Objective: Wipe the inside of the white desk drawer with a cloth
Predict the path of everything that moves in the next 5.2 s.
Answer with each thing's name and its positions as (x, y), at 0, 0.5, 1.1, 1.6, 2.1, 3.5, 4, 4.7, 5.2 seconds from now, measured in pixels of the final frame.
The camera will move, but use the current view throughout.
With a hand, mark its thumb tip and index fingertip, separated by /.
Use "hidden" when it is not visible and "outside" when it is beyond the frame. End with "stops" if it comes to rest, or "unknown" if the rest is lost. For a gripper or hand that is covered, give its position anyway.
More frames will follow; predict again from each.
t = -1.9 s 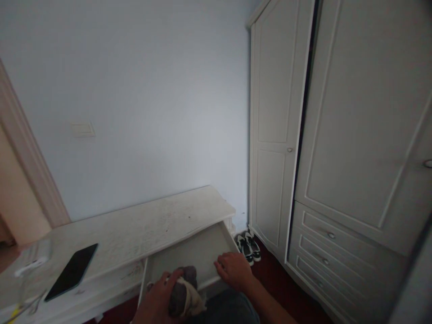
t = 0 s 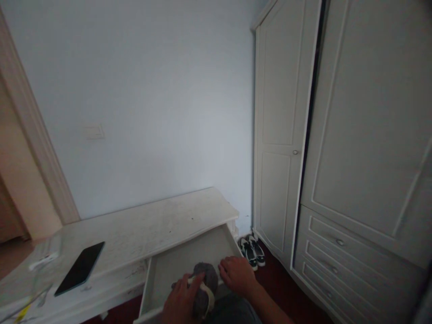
gray patterned cloth: (205, 288) (210, 285) (216, 281) (189, 292) (189, 292) (197, 292) (202, 290) (209, 290) (207, 291)
right hand: (219, 265)/(223, 271) (220, 265)/(224, 272) (220, 264)/(224, 271) (219, 266)/(223, 272) (219, 265)/(224, 271) (219, 265)/(224, 271) (221, 265)/(224, 272) (220, 264)/(224, 271) (226, 260)/(227, 263)

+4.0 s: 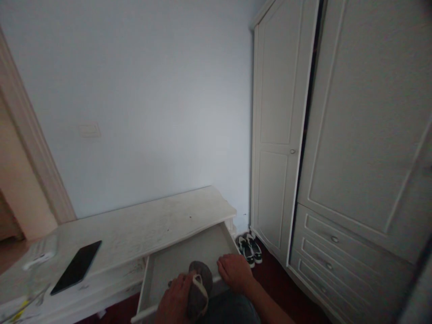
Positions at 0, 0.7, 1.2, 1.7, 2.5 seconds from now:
gray patterned cloth: (199, 287) (206, 287) (205, 288) (203, 290) (187, 296)
left hand: (190, 312)/(194, 274) (201, 307)/(204, 271) unknown
right hand: (218, 262)/(221, 269) (218, 262)/(221, 269) (223, 258)/(224, 261) stops

